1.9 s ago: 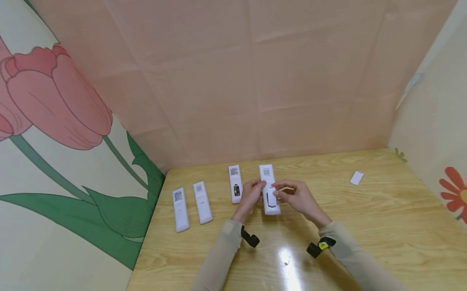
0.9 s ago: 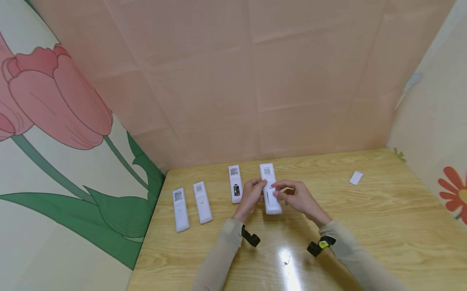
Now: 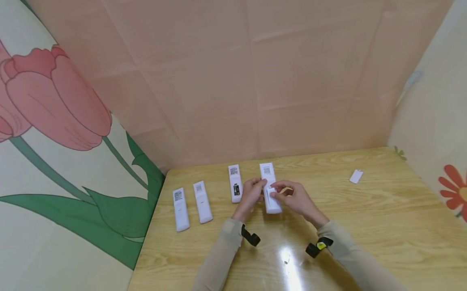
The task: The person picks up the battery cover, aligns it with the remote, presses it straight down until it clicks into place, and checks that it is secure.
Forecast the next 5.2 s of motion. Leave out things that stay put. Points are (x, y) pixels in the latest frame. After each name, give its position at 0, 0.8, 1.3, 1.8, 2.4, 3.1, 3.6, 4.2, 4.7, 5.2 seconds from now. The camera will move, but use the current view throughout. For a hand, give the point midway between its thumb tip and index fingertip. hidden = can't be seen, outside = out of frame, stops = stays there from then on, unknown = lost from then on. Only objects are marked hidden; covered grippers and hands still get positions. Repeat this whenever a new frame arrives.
white remote control: (270, 188) (270, 187) (269, 185) (269, 183) (270, 183) (271, 185) (270, 185) (264, 183) (259, 184) (253, 184)
white battery cover: (272, 198) (272, 197) (271, 195) (272, 194) (272, 194) (273, 195) (272, 195) (267, 194) (261, 194) (256, 194)
left hand: (276, 180) (275, 178) (274, 177) (274, 174) (274, 173) (275, 174) (273, 175) (268, 175) (263, 175) (256, 176)
right hand: (280, 191) (280, 189) (281, 185) (280, 187) (281, 187) (282, 189) (281, 189) (278, 193) (274, 195) (271, 196)

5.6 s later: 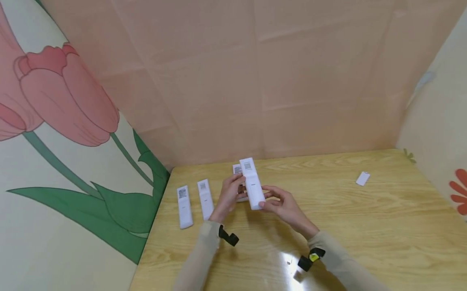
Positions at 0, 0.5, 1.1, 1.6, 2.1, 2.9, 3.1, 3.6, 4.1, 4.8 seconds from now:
white remote control: (252, 184) (244, 184) (238, 185) (227, 187) (224, 192) (216, 201) (207, 209) stops
white battery cover: (255, 194) (248, 194) (241, 195) (233, 196) (229, 199) (226, 202) (225, 204) stops
left hand: (255, 175) (246, 176) (239, 177) (231, 180) (227, 183) (227, 189) (227, 192) (227, 193) (228, 195) (229, 200)
right hand: (269, 197) (262, 197) (255, 198) (247, 200) (243, 203) (241, 207) (239, 209) (238, 208) (237, 209) (235, 211)

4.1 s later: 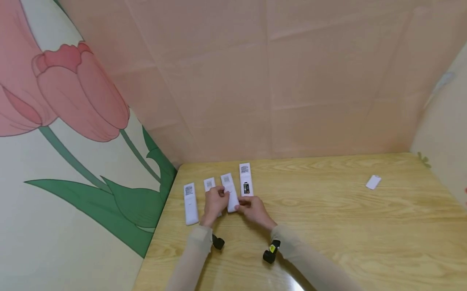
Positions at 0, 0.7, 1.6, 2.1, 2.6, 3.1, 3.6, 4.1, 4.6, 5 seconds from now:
left hand: (236, 190) (237, 196) (236, 192) (240, 187) (246, 183) (253, 181) (253, 177) stops
right hand: (245, 204) (243, 206) (246, 207) (255, 204) (268, 201) (283, 196) (299, 185) (311, 182) (331, 176) (349, 173)

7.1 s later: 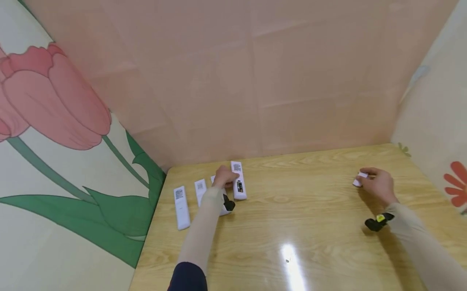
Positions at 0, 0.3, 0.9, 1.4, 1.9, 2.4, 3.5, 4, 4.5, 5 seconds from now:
white remote control: (239, 180) (239, 180) (239, 180) (240, 179) (246, 180) (249, 181) (254, 181) (257, 181) (261, 181) (265, 182)
white battery cover: (360, 179) (359, 180) (359, 176) (356, 176) (350, 179) (342, 178) (320, 178) (313, 177) (302, 179) (292, 181)
left hand: (244, 175) (245, 176) (243, 177) (246, 173) (252, 174) (254, 173) (260, 173) (263, 172) (266, 171) (271, 173)
right hand: (368, 174) (369, 173) (369, 170) (367, 170) (360, 171) (352, 171) (333, 171) (325, 168) (314, 171) (303, 173)

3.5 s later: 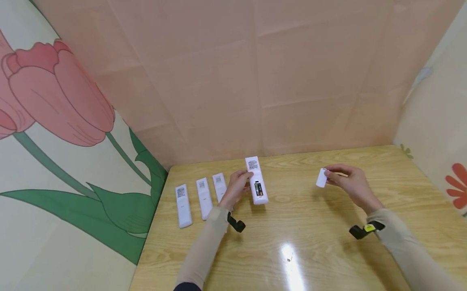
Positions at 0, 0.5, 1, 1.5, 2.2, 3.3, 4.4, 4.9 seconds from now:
white remote control: (256, 180) (259, 181) (263, 180) (267, 181) (271, 182) (274, 184) stops
white battery cover: (322, 178) (315, 177) (304, 179) (294, 180) (286, 186) (281, 189) (279, 194) (279, 195)
left hand: (261, 172) (264, 172) (268, 171) (272, 173) (276, 173) (280, 174) stops
right hand: (334, 171) (327, 168) (316, 171) (305, 172) (297, 178) (291, 179) (288, 184) (287, 186)

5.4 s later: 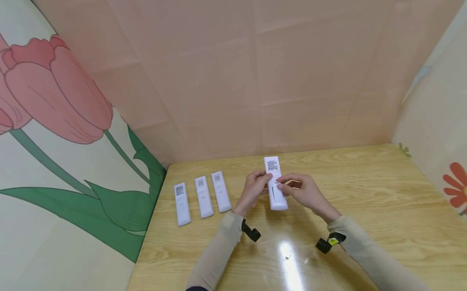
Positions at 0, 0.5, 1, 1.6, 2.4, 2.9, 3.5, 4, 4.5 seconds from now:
white remote control: (276, 184) (275, 183) (275, 183) (275, 183) (274, 183) (273, 183) (269, 182) (262, 181) (257, 180)
white battery cover: (278, 194) (278, 193) (277, 193) (277, 192) (276, 193) (275, 194) (271, 193) (265, 192) (260, 191)
left hand: (280, 173) (280, 173) (280, 174) (279, 173) (279, 173) (278, 173) (274, 173) (267, 171) (259, 172)
right hand: (286, 185) (286, 185) (285, 186) (286, 184) (285, 185) (284, 185) (281, 187) (276, 191) (272, 192)

